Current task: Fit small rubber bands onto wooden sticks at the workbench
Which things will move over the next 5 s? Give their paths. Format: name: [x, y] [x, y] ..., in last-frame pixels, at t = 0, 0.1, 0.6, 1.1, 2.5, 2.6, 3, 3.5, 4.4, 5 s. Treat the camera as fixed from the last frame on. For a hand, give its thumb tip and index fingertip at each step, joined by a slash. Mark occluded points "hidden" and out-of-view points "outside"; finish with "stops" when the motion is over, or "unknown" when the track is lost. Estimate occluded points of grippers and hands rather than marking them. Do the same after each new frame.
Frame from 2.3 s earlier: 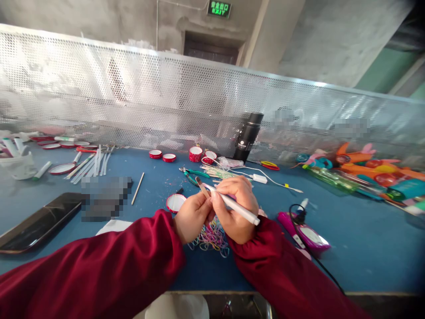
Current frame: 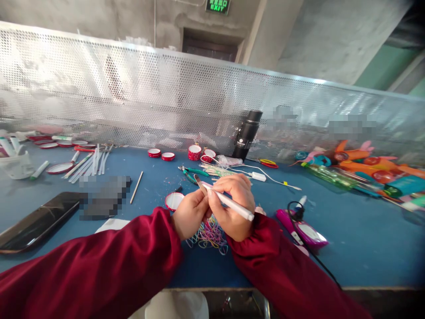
white marker pen: [228, 201] [230, 201] [227, 204] [229, 201] [232, 184] [233, 186] [236, 185] [244, 185] [230, 195] [231, 194]
right hand: [212, 191]/[216, 192] [212, 191]/[216, 191] [212, 192]/[215, 193] [212, 192]/[215, 192] [210, 184]/[214, 175] [210, 184]/[215, 176] [213, 183]/[220, 175] [234, 177]/[226, 168] [218, 188]/[220, 192] [219, 187]/[222, 191]

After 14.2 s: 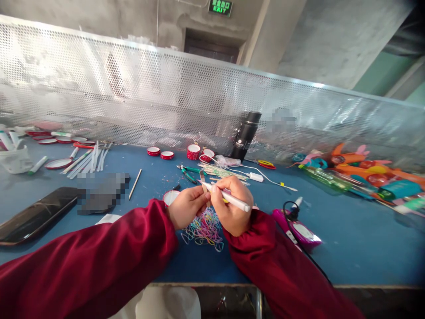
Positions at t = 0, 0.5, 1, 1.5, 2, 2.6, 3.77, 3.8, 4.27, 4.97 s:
white marker pen: [226, 197] [230, 196] [229, 195] [229, 195] [229, 197] [229, 195] [230, 185] [229, 184] [223, 184] [223, 181]
flat wooden stick: [203, 184] [204, 185] [202, 184] [204, 185] [204, 185] [204, 186] [202, 180] [201, 178] [187, 161] [200, 149]
left hand: [217, 192]/[210, 203] [217, 191]/[209, 203] [216, 190]/[209, 202] [218, 193]/[211, 204] [217, 193]/[209, 204] [218, 194]/[212, 206] [210, 187]/[207, 198] [209, 186]/[206, 197] [194, 168]/[195, 178] [207, 164]/[206, 174]
right hand: [216, 188]/[217, 190] [217, 187]/[219, 190] [217, 187]/[219, 190] [217, 187]/[219, 189] [216, 189]/[217, 191] [217, 187]/[218, 189] [220, 176]/[217, 169] [220, 176]/[217, 170] [213, 178]/[212, 171] [213, 177]/[214, 171]

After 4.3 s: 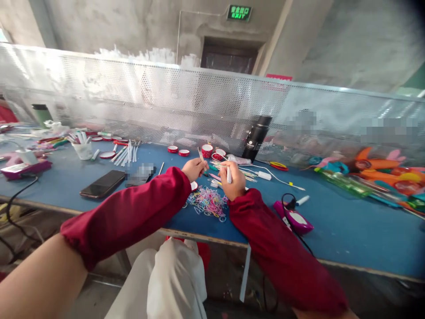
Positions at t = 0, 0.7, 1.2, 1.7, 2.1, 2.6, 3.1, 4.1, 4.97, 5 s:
white marker pen: [228, 174] [229, 172] [232, 171] [255, 132] [220, 159] [222, 165] [219, 165] [219, 163] [222, 161] [222, 161]
flat wooden stick: [201, 156] [212, 147] [202, 159] [207, 161] [208, 164] [204, 164] [203, 164] [207, 164] [210, 167] [210, 168]
left hand: [206, 162]/[207, 169] [216, 158]/[216, 166] [208, 163]/[206, 170] [212, 166]/[211, 172] [216, 172]/[215, 173] [213, 170]/[209, 173] [212, 169]/[210, 173] [214, 173]/[210, 174] [212, 168]/[213, 170] [211, 168]/[213, 170]
right hand: [221, 169]/[221, 164] [221, 169]/[222, 164] [226, 167]/[222, 162] [246, 126]/[245, 124] [217, 155]/[218, 150] [214, 162]/[215, 163] [214, 161]/[215, 162] [208, 164]/[215, 158] stops

